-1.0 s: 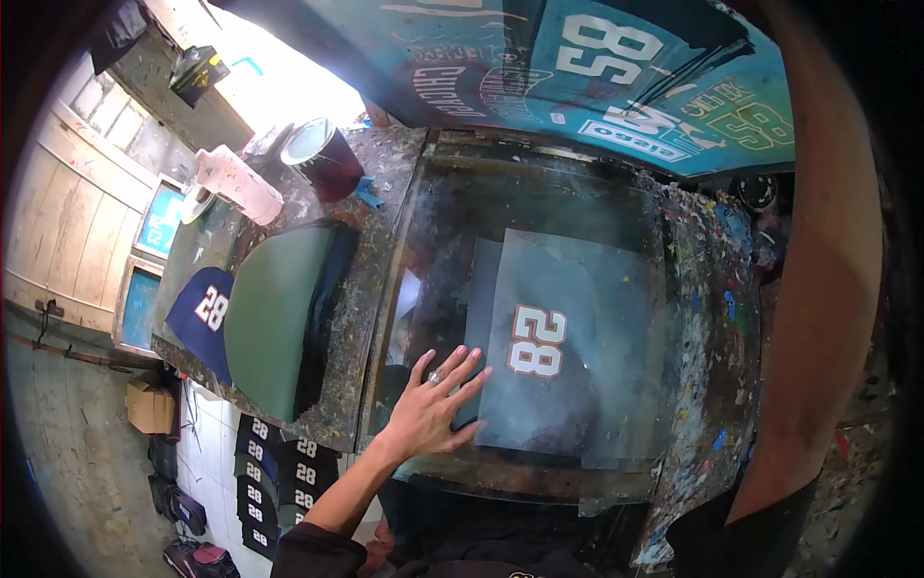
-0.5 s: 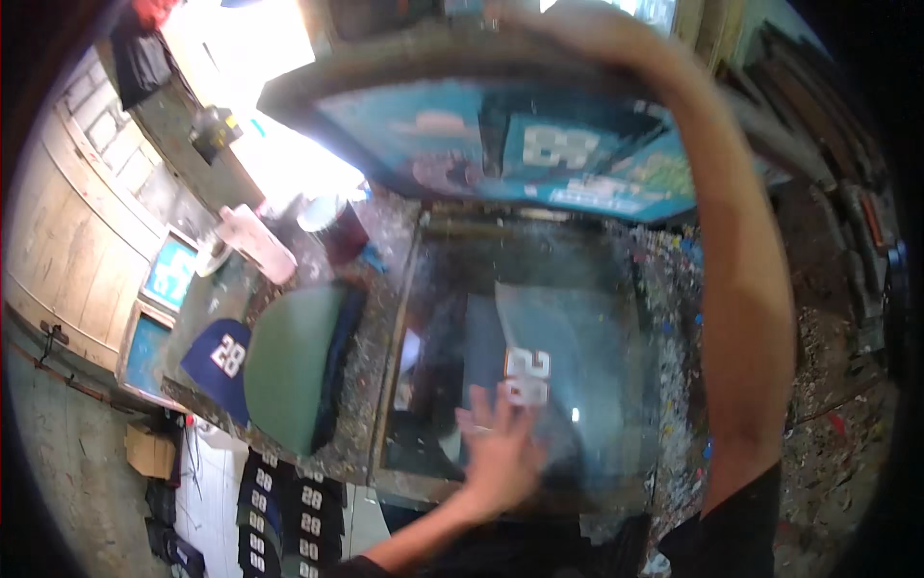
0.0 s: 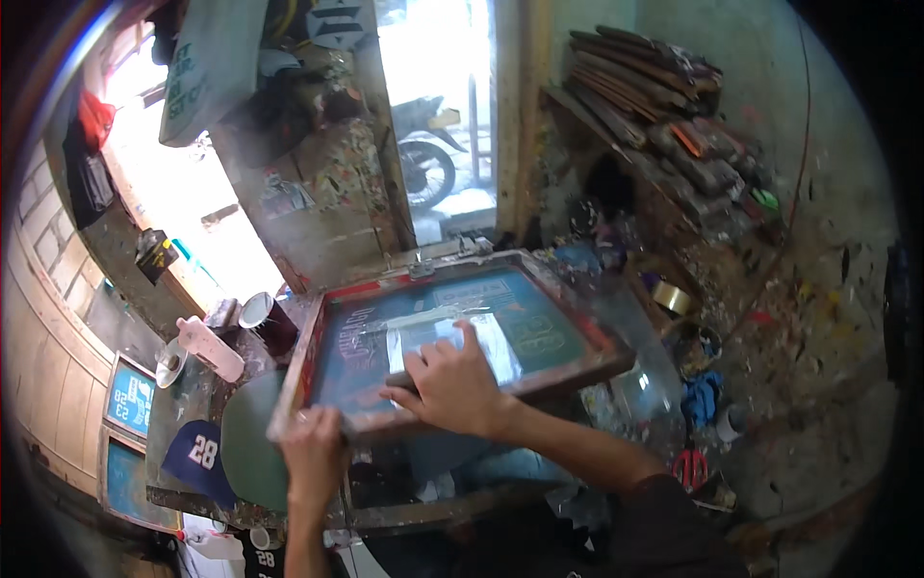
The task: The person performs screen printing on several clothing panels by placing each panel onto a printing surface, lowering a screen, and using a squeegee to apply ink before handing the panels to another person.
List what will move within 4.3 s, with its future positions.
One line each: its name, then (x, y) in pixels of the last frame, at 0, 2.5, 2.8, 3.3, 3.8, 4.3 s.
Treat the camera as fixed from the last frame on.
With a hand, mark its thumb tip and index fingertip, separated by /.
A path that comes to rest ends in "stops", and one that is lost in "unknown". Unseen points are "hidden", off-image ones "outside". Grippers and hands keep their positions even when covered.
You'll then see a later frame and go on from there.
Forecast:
wooden printing screen with blue mesh: (448, 344) (394, 216) (395, 216) (369, 207) (382, 211) (382, 211)
green fabric panel with number 28: (253, 433) (246, 440) (259, 438) (369, 416) (444, 420) (448, 408)
left hand: (353, 438)/(333, 410) (293, 473)/(276, 466) (288, 437)/(279, 435) (314, 432)/(314, 422) (402, 431)/(396, 419) (410, 428)/(391, 400)
right hand: (391, 395)/(423, 365) (386, 110)/(396, 97) (372, 122)/(411, 116) (337, 134)/(354, 129) (336, 120)/(350, 116) (336, 120)/(354, 116)

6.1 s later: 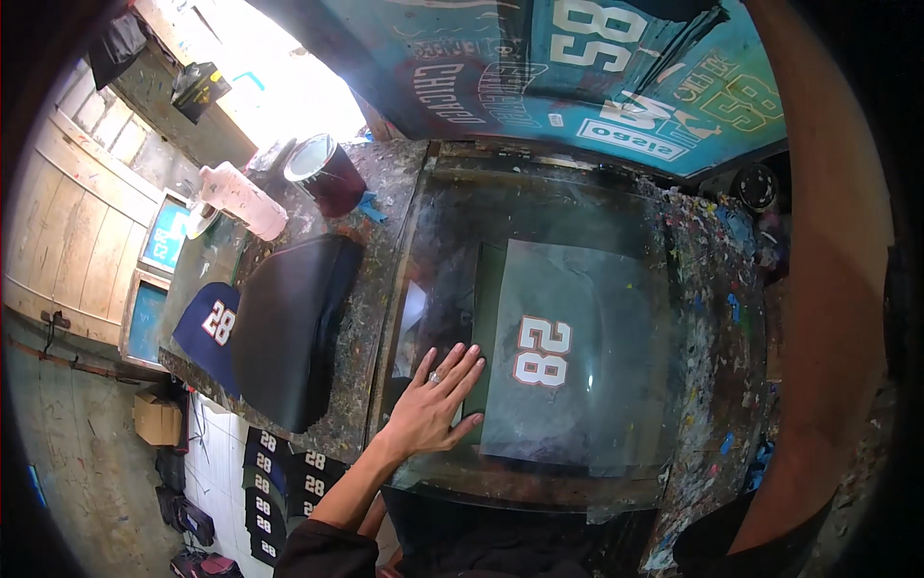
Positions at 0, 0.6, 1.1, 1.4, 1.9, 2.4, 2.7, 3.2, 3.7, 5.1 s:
wooden printing screen with blue mesh: hidden (544, 46) (578, 57) (652, 228) (562, 314) (536, 301) (535, 300) (536, 293) (537, 280) (566, 85)
small wooden squeegee: hidden hidden hidden hidden (535, 416) (528, 406) (547, 315) (549, 365) (562, 402) hidden
translucent alignment film with number 28: (570, 354) (570, 354) (679, 344) (739, 381) stops
green fabric panel with number 28: (534, 351) (533, 351) (552, 359) stops
left hand: (480, 416)/(480, 360) (481, 416)/(483, 364) (646, 358)/(651, 326) (383, 280)/(342, 216) (454, 431)/(428, 411) (455, 441)/(428, 425) (455, 441)/(431, 424) (459, 449)/(435, 429) (451, 421)/(410, 392) (352, 469)/(334, 451)

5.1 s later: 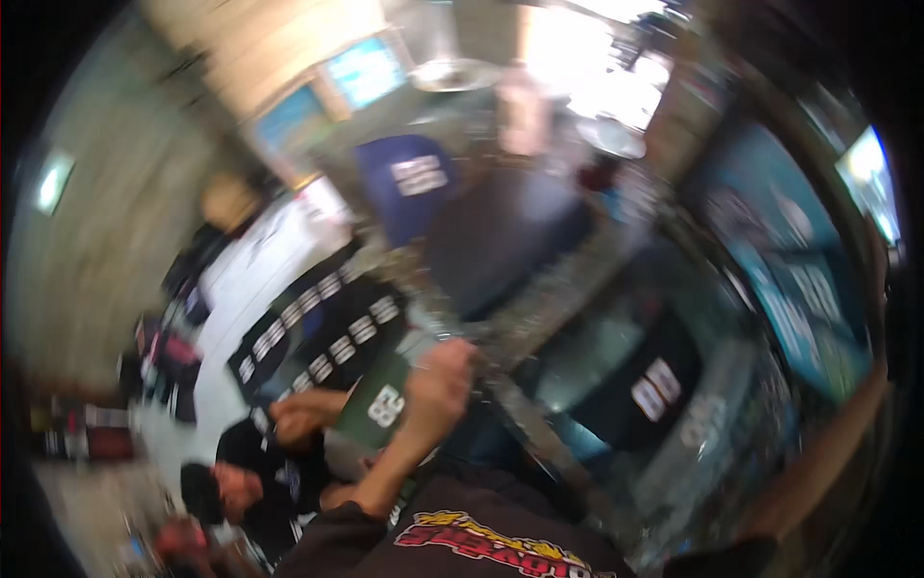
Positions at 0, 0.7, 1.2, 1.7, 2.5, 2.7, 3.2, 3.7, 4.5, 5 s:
wooden printing screen with blue mesh: (780, 260) (799, 242) (797, 241) (802, 249) (757, 374) (679, 371) (660, 359) (661, 360) (734, 290) (767, 266)
small wooden squeegee: hidden hidden hidden hidden hidden (626, 390) (663, 353) (649, 388) (800, 323) hidden
black fabric panel with number 28: (647, 384) (629, 390) (627, 389) (624, 386) (625, 386) (625, 386) (625, 386) (625, 386) (625, 386) (391, 402)
left hand: (461, 383)/(467, 362) (558, 424)/(592, 396) (559, 424)/(592, 396) (558, 422)/(591, 392) (633, 318)/(651, 280) (549, 394)/(550, 369) (542, 404)/(546, 381) (532, 412)/(543, 388) (667, 352)/(657, 300) (316, 389)/(315, 376)
right hand: (863, 241)/(863, 204) (854, 173)/(853, 186) (853, 173)/(851, 192) (847, 175)/(844, 207) (724, 345)/(745, 344) (620, 387)/(631, 382) (656, 365)/(658, 355) (647, 401)/(650, 385) (788, 296)/(804, 331) unknown

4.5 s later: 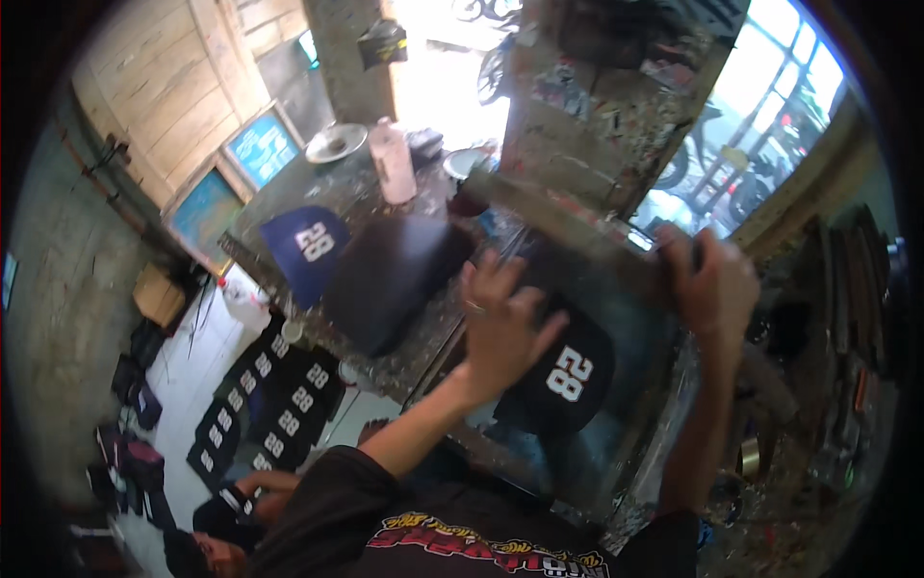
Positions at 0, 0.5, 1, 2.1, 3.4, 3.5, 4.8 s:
wooden printing screen with blue mesh: (614, 253) (641, 222) (665, 194) (671, 198) (638, 330) (623, 338) (613, 323)
small wooden squeegee: (690, 257) hidden hidden hidden (602, 343) (587, 359) (612, 379)
translucent alignment film with number 28: (698, 454) (698, 454) (631, 379) (641, 379) stops
black fabric panel with number 28: (560, 371) (351, 442) hidden hidden hidden hidden hidden
green fabric panel with number 28: hidden (568, 365) (568, 365) (566, 378) (545, 414) stops
left hand: (565, 325)/(537, 282) (280, 438)/(277, 427) (610, 477)/(626, 451) (507, 430)/(530, 395) (521, 327)/(532, 283) (505, 360)/(512, 323) (544, 375)/(535, 315)

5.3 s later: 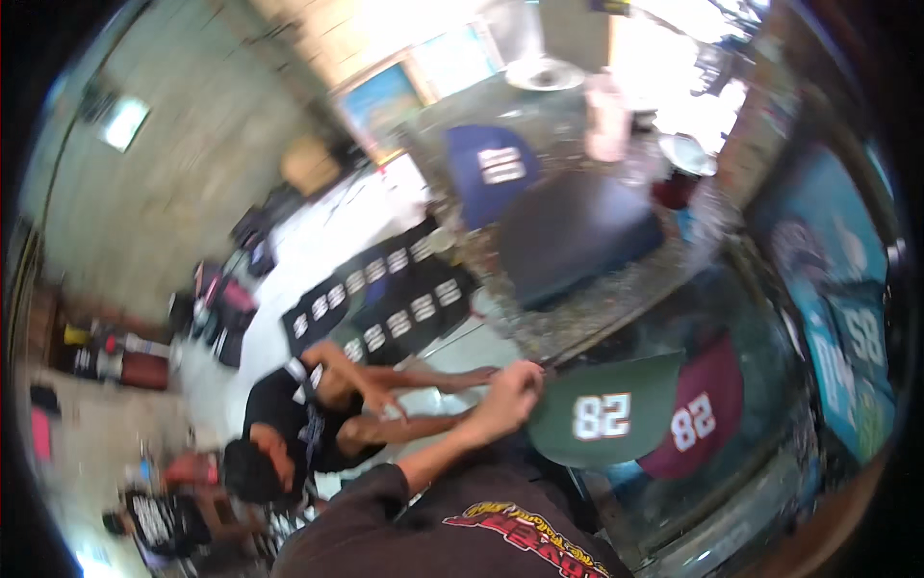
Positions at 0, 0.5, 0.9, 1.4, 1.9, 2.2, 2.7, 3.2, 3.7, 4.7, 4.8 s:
wooden printing screen with blue mesh: (795, 366) (829, 335) (850, 311) (857, 295) (854, 289) (852, 291) (856, 304) (775, 429) (711, 393) (723, 400) (734, 393)
small wooden squeegee: hidden hidden hidden hidden hidden hidden hidden hidden (702, 396) (667, 447) (685, 452)
translucent alignment film with number 28: (744, 542) (744, 542) (744, 542) (744, 542) (744, 542) (744, 542) (704, 456) (729, 567) stops
green fabric panel with number 28: (603, 413) (439, 374) stops
maroon fabric panel with number 28: (699, 416) (699, 416) (699, 416) (677, 414) (674, 413) (671, 417) (664, 425) stops
left hand: (531, 391)/(529, 378) (347, 460)/(382, 388) (650, 494)/(679, 479) (605, 428)/(644, 405) (601, 431)/(640, 406) unknown

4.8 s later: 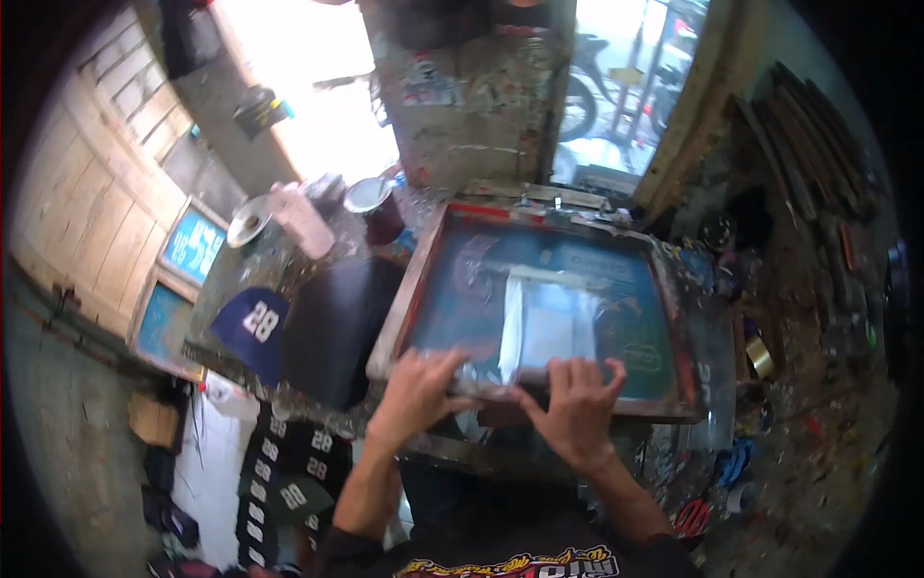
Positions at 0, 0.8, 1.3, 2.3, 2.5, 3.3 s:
wooden printing screen with blue mesh: (537, 308) (560, 203) (568, 148) hidden hidden (561, 167)
translucent alignment film with number 28: (713, 379) (709, 376) (707, 374) (564, 364) stops
maroon fabric panel with number 28: (502, 415) (355, 500) (381, 493) hidden hidden hidden
black fabric panel with number 28: hidden (551, 348) (551, 348) (535, 365) stops
left hand: (478, 402)/(468, 355) (316, 538)/(304, 531) (698, 455)/(710, 435) (499, 429)/(508, 392) stops

